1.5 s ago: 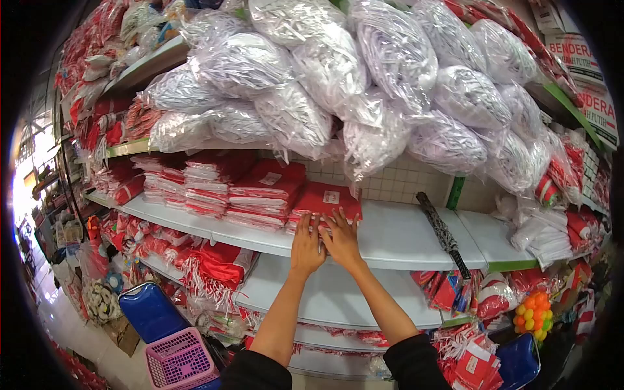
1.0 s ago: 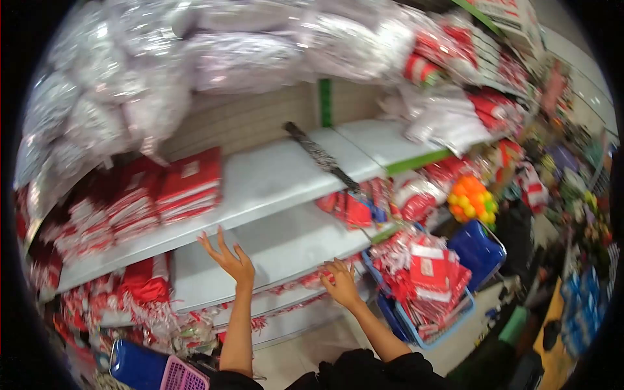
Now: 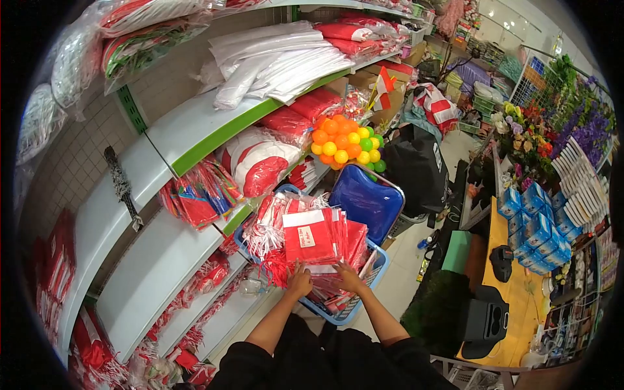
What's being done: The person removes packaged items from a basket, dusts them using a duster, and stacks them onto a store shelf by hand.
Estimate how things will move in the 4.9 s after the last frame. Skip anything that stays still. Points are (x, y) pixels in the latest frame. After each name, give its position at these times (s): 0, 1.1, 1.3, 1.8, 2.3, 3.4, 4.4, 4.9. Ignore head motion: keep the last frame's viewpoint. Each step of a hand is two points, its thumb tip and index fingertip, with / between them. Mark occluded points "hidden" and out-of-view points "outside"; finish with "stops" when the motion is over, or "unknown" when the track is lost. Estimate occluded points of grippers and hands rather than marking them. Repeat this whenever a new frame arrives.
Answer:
red and white packaged flag with label: (308, 237) (337, 243) (316, 235) (201, 246) (106, 232) (112, 218) stops
gray fluffy duster with black handle: (122, 185) (122, 185) (122, 185) (122, 185) (115, 179) (133, 223) (135, 243) (139, 243)
left hand: (310, 282)/(307, 273) (312, 265)/(302, 244) (284, 262)/(264, 240) (153, 276)/(152, 262) (77, 257)/(76, 247) (83, 238)/(80, 230) (59, 248)/(76, 227) (75, 235)/(77, 228)
right hand: (333, 283)/(334, 265) (363, 235)/(342, 230) (358, 226)/(334, 218) (242, 225)/(214, 220) (123, 212)/(121, 187) (156, 278)/(162, 280) (162, 293)/(167, 300) (172, 294)/(179, 296)

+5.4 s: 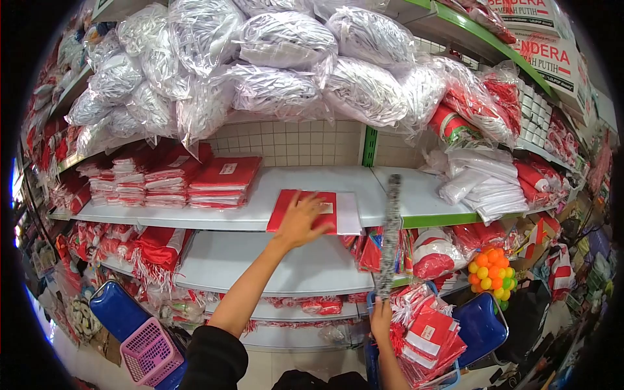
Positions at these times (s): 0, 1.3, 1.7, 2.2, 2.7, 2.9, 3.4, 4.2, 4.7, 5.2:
red and white packaged flag with label: (316, 212) (315, 215) (308, 218) (319, 220) (314, 223) (315, 223) (309, 222) (272, 186) (233, 189) (231, 185)
gray fluffy duster with black handle: (389, 249) (313, 227) (346, 237) (308, 256) (356, 206) (361, 196) (358, 201) stops
left hand: (321, 222)/(326, 200) (279, 190)/(302, 195) (277, 196)/(298, 196) (274, 200)/(291, 200) (276, 202)/(296, 199) (277, 201)/(297, 199) (276, 195)/(301, 195) (205, 201)/(206, 185) (206, 211)/(205, 202) (208, 215)/(208, 205)
right hand: (377, 299)/(376, 300) (334, 278)/(342, 272) (344, 289)/(354, 283) (329, 306)/(337, 296) (364, 259)/(377, 248) (375, 233)/(382, 218) (321, 254)/(333, 216) (261, 198)/(261, 177) (238, 190)/(244, 183) (210, 210)/(202, 200)

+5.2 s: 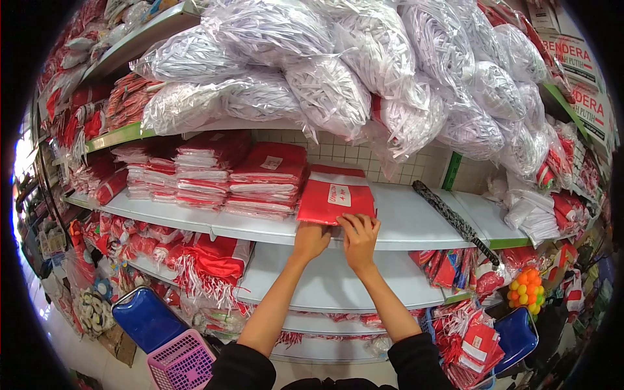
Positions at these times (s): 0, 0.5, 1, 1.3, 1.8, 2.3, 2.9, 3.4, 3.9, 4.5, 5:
red and white packaged flag with label: (337, 198) (334, 186) (336, 184) (335, 183) (329, 185) stops
red and white packaged flag with label: (477, 346) (477, 346) (477, 346) (477, 346) (477, 346) (477, 346) (477, 346) (477, 346) (477, 344) (476, 345) (487, 362)
left hand: (329, 233)/(327, 221) (329, 225)/(325, 207) (326, 225)/(325, 203) (325, 225)/(322, 202) (325, 234)/(324, 212) (391, 365)/(398, 353) (436, 386)/(440, 381) (475, 355)/(480, 349) (467, 352)/(470, 351) (463, 351)/(464, 349) (485, 354)/(494, 353)
right hand: (347, 230)/(342, 218) (339, 211)/(337, 198) (333, 211)/(327, 193) (330, 214)/(327, 195) (347, 254)/(345, 233) (401, 372)/(403, 361) outside (480, 371)/(488, 363) (476, 371)/(489, 362) (479, 371)/(486, 367) (503, 370)/(492, 361)

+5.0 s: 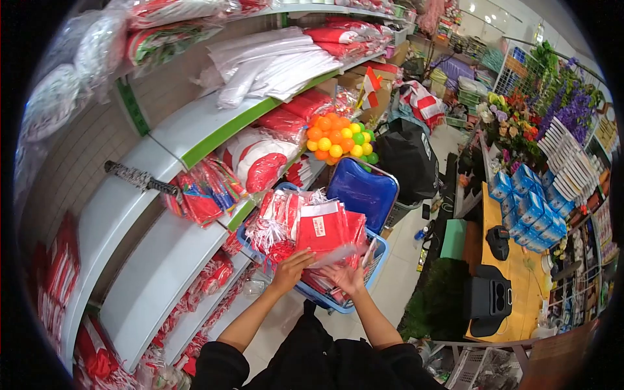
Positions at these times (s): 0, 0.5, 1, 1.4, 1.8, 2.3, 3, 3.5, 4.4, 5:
red and white packaged flag with label: (330, 257) (281, 248) (173, 268) (109, 254) (107, 245) (107, 247) (118, 242) (121, 240) (132, 252) (160, 269)
gray fluffy duster with black handle: (142, 179) (142, 179) (142, 179) (142, 179) (140, 176) (112, 279) (137, 265) (171, 228) (189, 194) (178, 187)
left hand: (302, 266)/(313, 258) (221, 270)/(229, 255) (143, 305)/(133, 289) (87, 288)/(78, 274) (84, 273)/(73, 262) (84, 275)/(77, 265) (94, 275)/(95, 265) (95, 274)/(103, 259) (95, 273)/(101, 260) (97, 285)/(102, 279)
right hand: (360, 254)/(335, 253) (341, 244)/(307, 232) (208, 257)/(187, 256) (122, 250)/(119, 228) (157, 198)/(152, 175) (149, 308)/(153, 298) (177, 299)/(178, 288) (197, 289)/(199, 275) (198, 256)/(204, 242) (168, 272)/(173, 258)

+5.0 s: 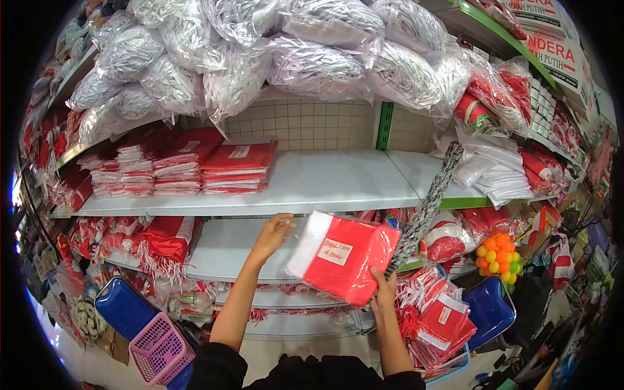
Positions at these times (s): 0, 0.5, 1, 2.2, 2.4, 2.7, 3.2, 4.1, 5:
red and white packaged flag with label: (343, 256) (353, 259) (338, 193) (332, 204) (335, 204) (335, 205) (335, 204) (321, 202) (257, 144)
gray fluffy duster with black handle: (421, 220) (388, 206) (343, 226) (374, 228) (337, 240) (341, 236) (358, 222) (386, 178) (386, 178)
left hand: (288, 221)/(292, 220) (369, 254)/(370, 248) (309, 179)/(320, 183) (305, 196)/(311, 196) (305, 196)/(312, 196) (303, 193)/(312, 192) (307, 194)/(312, 193) (288, 197)/(293, 183) (238, 194)/(229, 176)
right hand: (373, 268)/(380, 262) (370, 267)/(363, 268) (355, 288)/(349, 297) (368, 276)/(362, 288) (362, 290)/(366, 294) (358, 290)/(363, 285) (373, 272)/(380, 270) (361, 209)/(387, 181) (251, 167)/(235, 150)

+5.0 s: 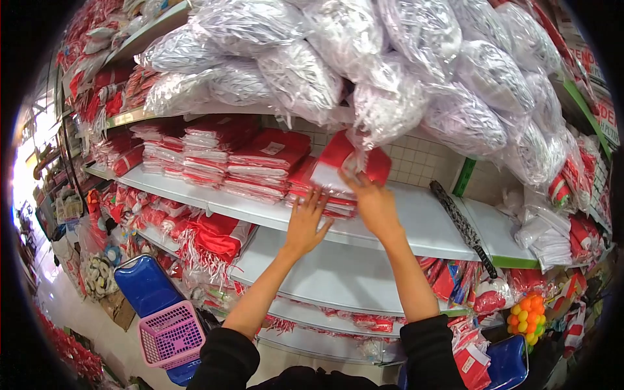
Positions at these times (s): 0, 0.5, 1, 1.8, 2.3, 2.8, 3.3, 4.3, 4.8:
red and white packaged flag with label: (351, 166) (330, 183) (333, 174) stops
left hand: (332, 219)/(325, 198) (320, 228)/(318, 212) (322, 226)/(320, 200) (322, 224)/(323, 199) (376, 327)/(383, 308) outside/(380, 384) outside (453, 377)/(459, 376) (486, 360)/(487, 363)
right hand: (361, 197)/(347, 174) (317, 218)/(313, 202) (317, 196)/(317, 180) (320, 221)/(323, 205) (379, 336)/(385, 327) outside outside outside/(464, 389) (476, 387)/(468, 380)

